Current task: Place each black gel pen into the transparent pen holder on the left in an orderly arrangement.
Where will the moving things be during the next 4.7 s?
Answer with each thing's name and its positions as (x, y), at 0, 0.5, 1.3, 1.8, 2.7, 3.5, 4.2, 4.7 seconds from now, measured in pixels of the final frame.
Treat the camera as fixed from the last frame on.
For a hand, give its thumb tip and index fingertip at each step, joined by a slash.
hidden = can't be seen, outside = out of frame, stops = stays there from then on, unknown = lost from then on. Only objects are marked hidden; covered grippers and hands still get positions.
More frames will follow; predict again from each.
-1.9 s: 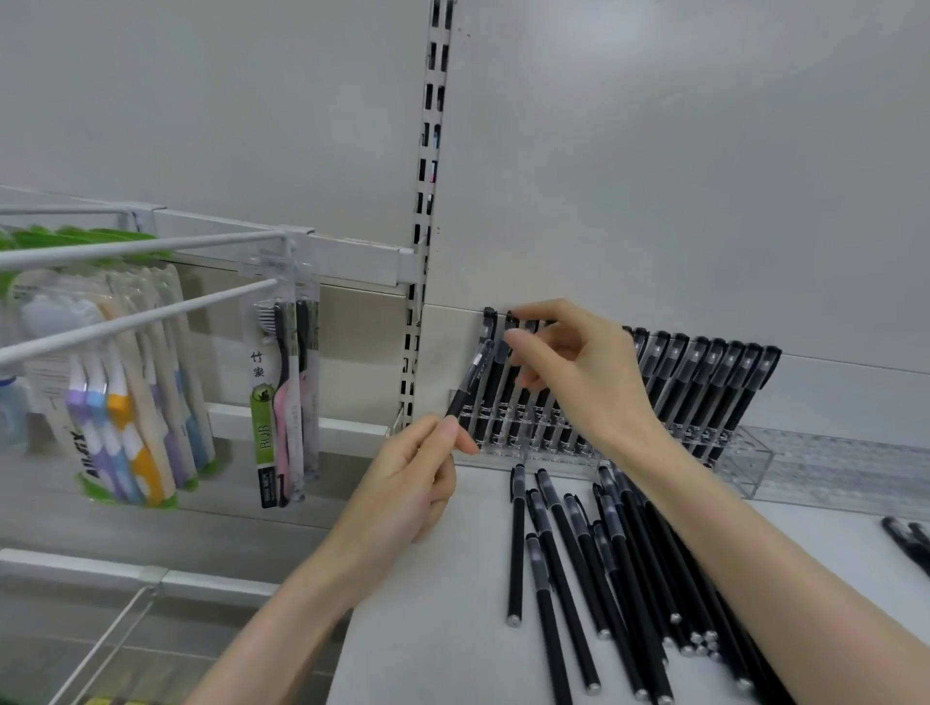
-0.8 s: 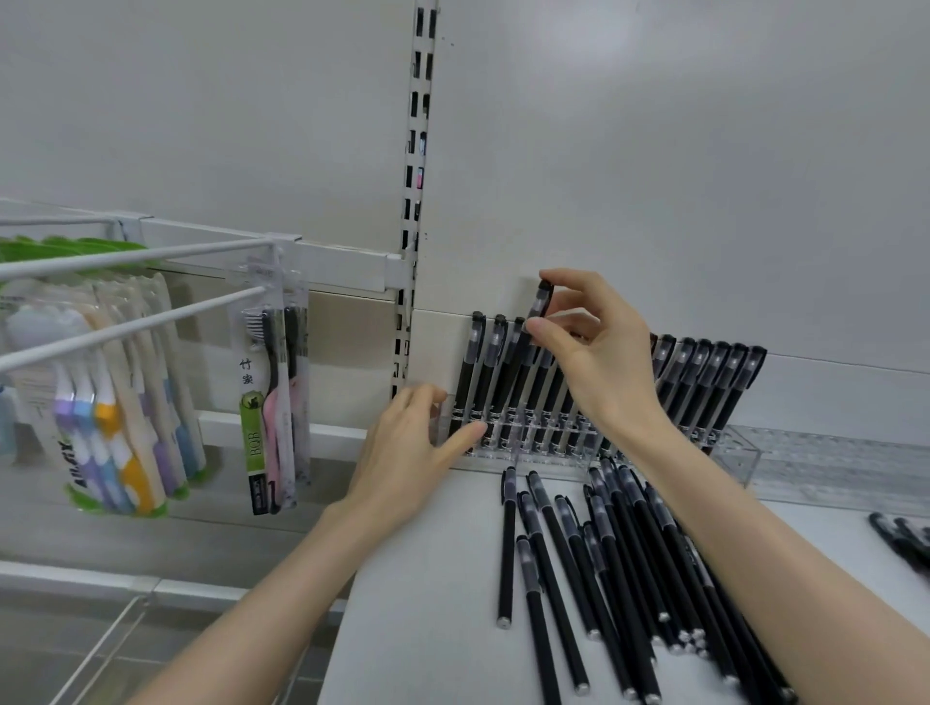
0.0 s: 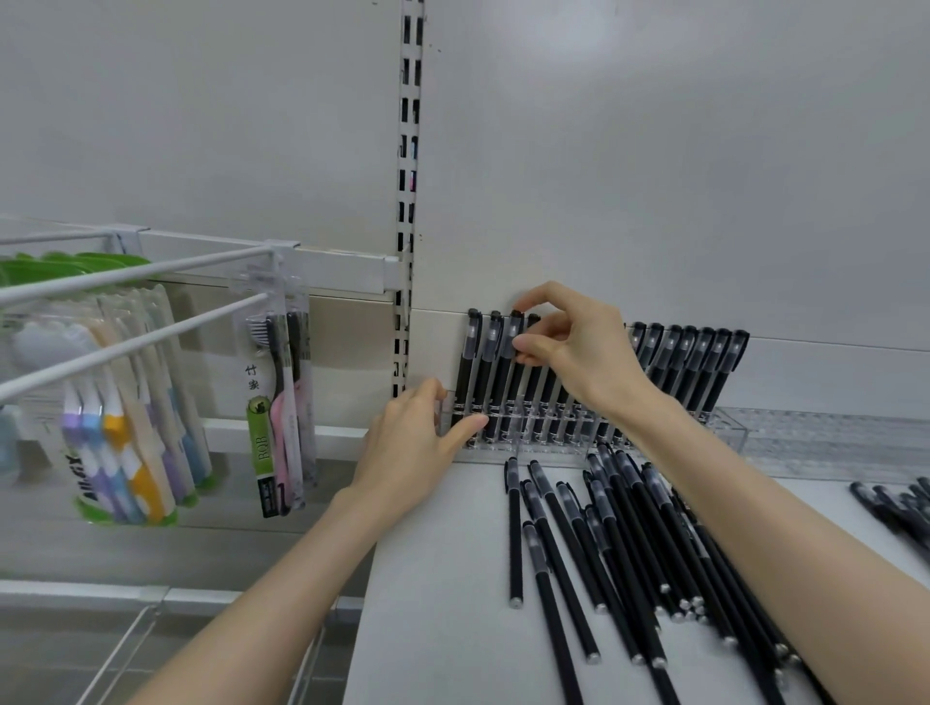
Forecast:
black gel pen: (568, 538) (568, 538) (556, 536) (625, 441) (552, 336) (526, 369) hidden hidden
black gel pen: (561, 571) (561, 571) (562, 564) (637, 473) (499, 363) (497, 382) (520, 370) (567, 335)
black gel pen: (554, 625) (554, 625) (530, 613) (595, 574) (482, 386) (472, 408) (487, 415) (480, 404)
left hand: (486, 407)/(445, 403) (480, 424)/(450, 417) (557, 540)/(545, 553) (638, 466)/(621, 490) (514, 366)/(511, 390) (495, 387)/(503, 407) (515, 403)/(515, 415) (497, 392)/(500, 415)
right hand: (521, 338)/(512, 312) (546, 368)/(542, 369) (625, 531)/(582, 486) (682, 432)/(649, 396) (567, 308)/(571, 262) (541, 331)/(529, 302) (542, 343)/(535, 305) (577, 306)/(595, 265)

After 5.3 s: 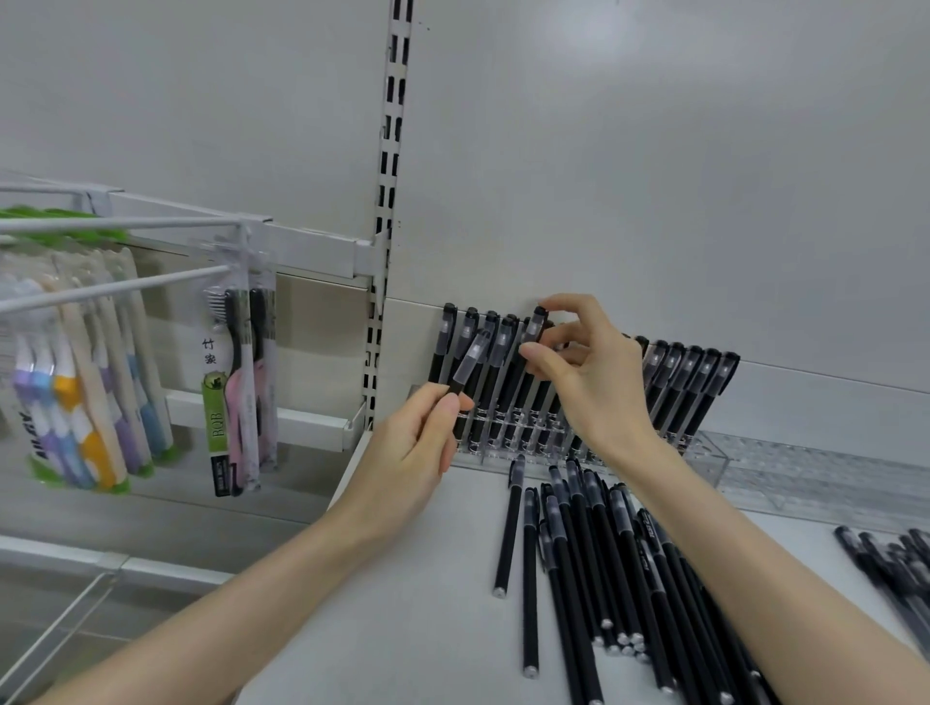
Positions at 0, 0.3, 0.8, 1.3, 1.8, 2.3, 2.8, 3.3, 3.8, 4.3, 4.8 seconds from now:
black gel pen: (453, 390) (457, 395) (460, 397) (459, 396) (481, 410) (511, 402) (559, 352) (533, 375) (530, 381) stops
black gel pen: (530, 581) (530, 581) (530, 581) (530, 581) (530, 581) (530, 581) (530, 581) (530, 581) (530, 581) (530, 581) (526, 606)
left hand: (451, 392)/(476, 406) (449, 397)/(476, 414) (456, 396)/(479, 408) (456, 397)/(479, 410) (479, 421)/(487, 422) (488, 431)/(497, 427) (497, 466)/(502, 413) (494, 466)/(495, 419) (494, 469)/(493, 424) (519, 469)/(502, 463) (548, 540)/(519, 500)
right hand: (522, 341)/(535, 302) (523, 337)/(529, 305) (526, 338)/(528, 303) (525, 349)/(523, 317) (511, 368)/(518, 346) (535, 360)/(549, 314) (574, 320)/(593, 278) (553, 341)/(550, 308) (550, 344)/(540, 314) (573, 386)/(564, 384) (585, 524)/(553, 480)

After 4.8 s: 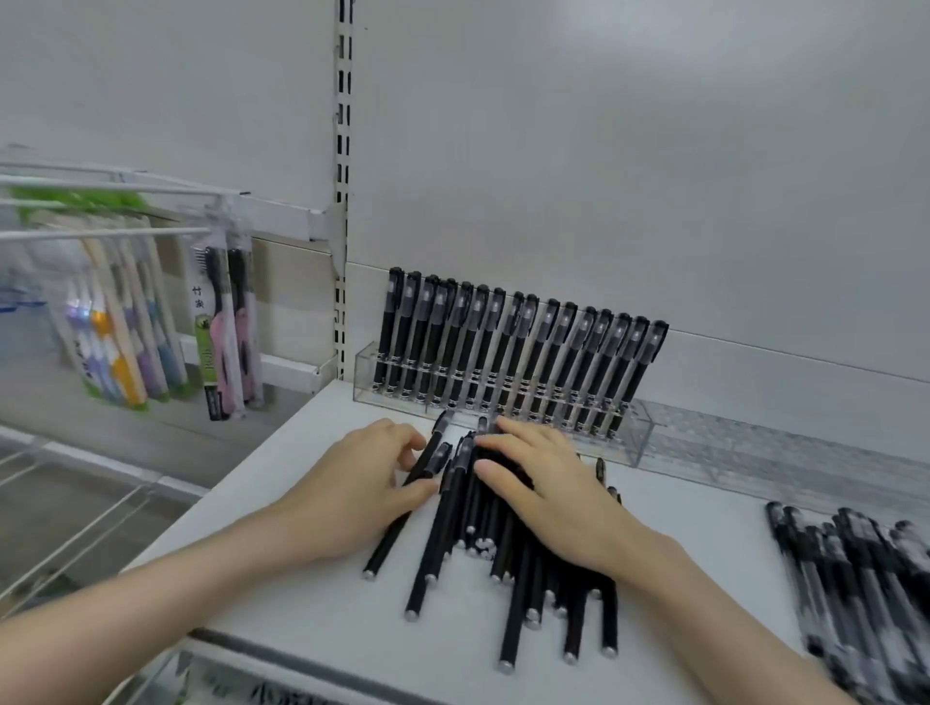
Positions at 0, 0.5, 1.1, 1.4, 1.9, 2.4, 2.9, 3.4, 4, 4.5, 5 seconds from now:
black gel pen: (417, 468) (400, 471) (500, 364) (502, 321) (496, 321) (484, 337) (485, 339) (483, 349) stops
black gel pen: (405, 513) (384, 513) (460, 336) (431, 323) (434, 325) (438, 331) (440, 330) (439, 330) (475, 343) (512, 307) (494, 337)
left hand: (444, 469)/(432, 437) (413, 477)/(393, 487) (469, 343)/(476, 361) (431, 330)/(445, 352) (432, 337)/(445, 359) (434, 343)/(443, 366) (437, 344)/(446, 364) (435, 345)/(445, 365) (469, 376)/(469, 371) (471, 398)/(487, 383) (471, 394)/(491, 376)
right hand: (475, 457)/(466, 424) (478, 454)/(470, 436) (517, 312)/(537, 286) (520, 278)/(533, 246) (503, 289)/(518, 259) (500, 300)/(495, 277) (502, 303)/(494, 277) (498, 293)/(498, 278) (487, 322)/(496, 281) (523, 284)/(549, 248) (504, 307)/(509, 282)

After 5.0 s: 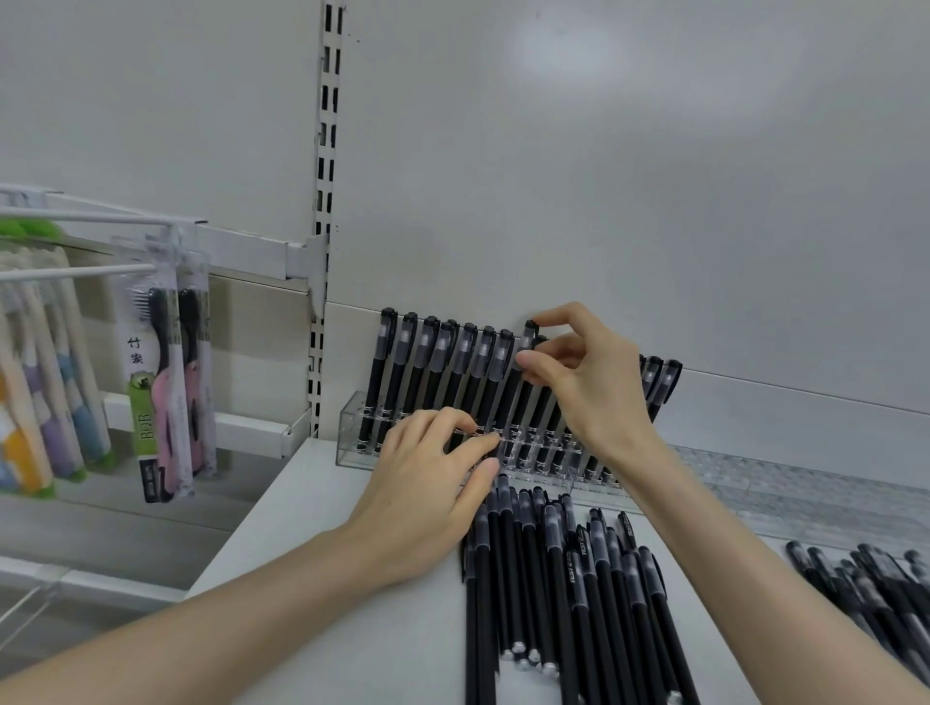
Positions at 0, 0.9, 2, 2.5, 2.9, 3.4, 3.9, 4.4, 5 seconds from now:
black gel pen: hidden hidden (518, 484) (593, 367) (562, 355) (533, 385) (530, 400) stops
black gel pen: hidden hidden (440, 556) (460, 396) (465, 408) (468, 410) (469, 409) (475, 406) (528, 414)
black gel pen: hidden (472, 635) (440, 608) (460, 427) (460, 413) (460, 415) (461, 413) (465, 413) (504, 422)
left hand: (495, 454)/(503, 427) (535, 497)/(497, 471) (501, 510)/(513, 523) (497, 359)/(502, 345) (491, 388)/(505, 385) (484, 395)/(495, 415) (484, 395)/(495, 417) (488, 398)/(498, 421) (531, 418)/(535, 436)
right hand: (518, 350)/(526, 323) (564, 449)/(553, 450) (561, 469)/(546, 424) (595, 336)/(621, 298) (571, 328)/(591, 274) (539, 356)/(548, 319) (539, 350)/(551, 318) (529, 358)/(532, 330) (551, 377)/(555, 352)

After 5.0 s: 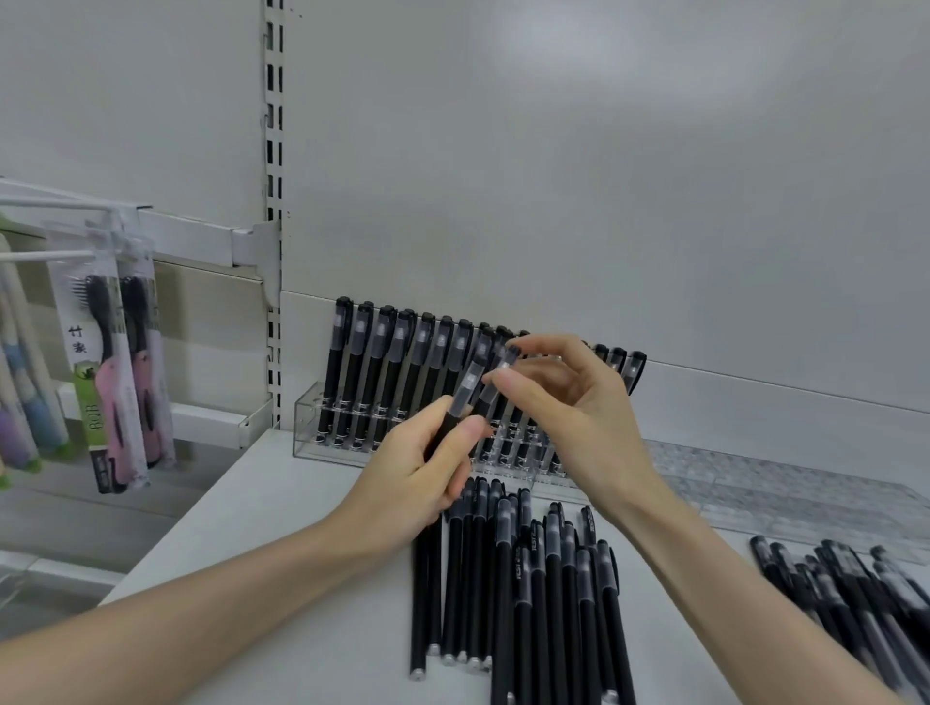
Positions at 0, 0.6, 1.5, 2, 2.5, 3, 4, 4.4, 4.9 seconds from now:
black gel pen: (477, 407) (538, 360) (508, 391) stops
black gel pen: (450, 416) (422, 398) (451, 398) (488, 405) (524, 388) (542, 379) (525, 401) stops
left hand: (479, 412)/(487, 430) (445, 393)/(443, 428) (454, 401)/(465, 422) (475, 426)/(503, 428) (481, 435)/(495, 409) (491, 461)/(504, 425) (496, 452)/(495, 445) (570, 560)/(508, 502) (525, 569)/(471, 552)
right hand: (498, 370)/(505, 344) (550, 313)/(579, 293) (522, 349)/(525, 331) (509, 374)/(518, 344) (541, 350)/(559, 318) (553, 344)/(566, 313) (539, 366)/(541, 336) (546, 484)/(537, 477) (533, 543)/(517, 499)

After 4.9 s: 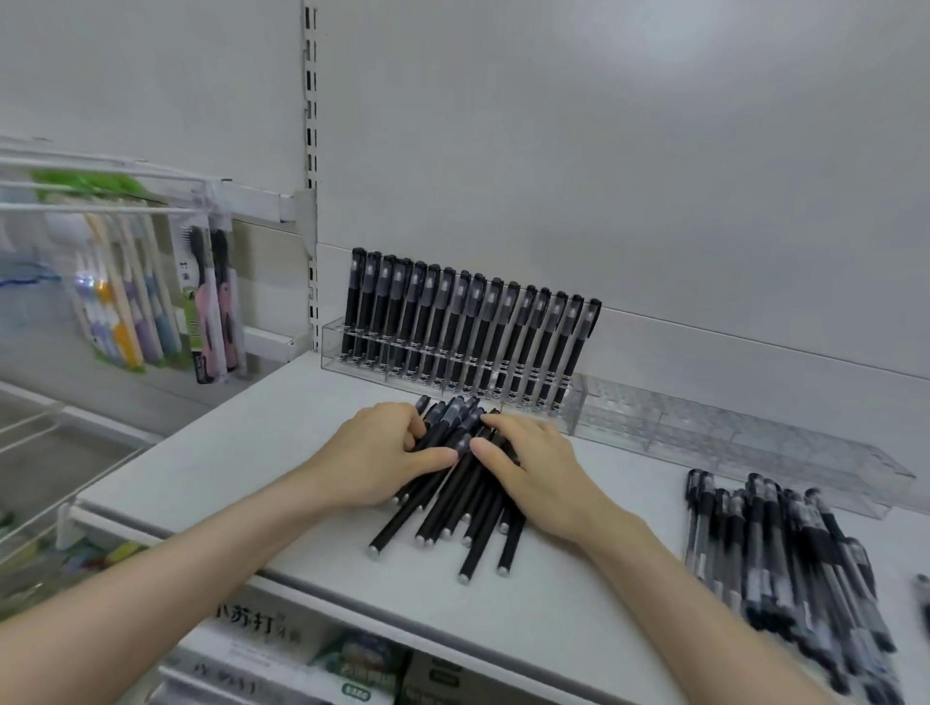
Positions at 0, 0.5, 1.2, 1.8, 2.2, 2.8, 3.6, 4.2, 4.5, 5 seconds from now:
black gel pen: (432, 459) (450, 405) (515, 294) (514, 301) (506, 326) hidden hidden (497, 332) (497, 332) hidden
black gel pen: (413, 491) (419, 427) (446, 310) (443, 313) (449, 325) (457, 325) (489, 323) (532, 319) (528, 330) hidden
black gel pen: hidden (411, 417) (450, 298) (434, 305) (443, 316) (447, 317) (457, 325) (445, 321) (447, 323) (461, 330)
left hand: (459, 445)/(427, 434) (445, 412)/(427, 437) (456, 298)/(463, 302) (439, 313)/(451, 315) (446, 324)/(451, 321) (453, 327)/(467, 345) (459, 339)/(466, 351) (443, 327)/(459, 346) (445, 329)/(460, 350) (456, 340)/(473, 355)
right hand: (473, 433)/(477, 409) (482, 402)/(483, 379) (527, 266)/(557, 237) (521, 277)/(534, 237) (523, 298)/(515, 269) (497, 300)/(508, 289) (502, 303)/(524, 268) (547, 299)/(547, 259) (546, 307)/(539, 271) (494, 304)/(501, 287)

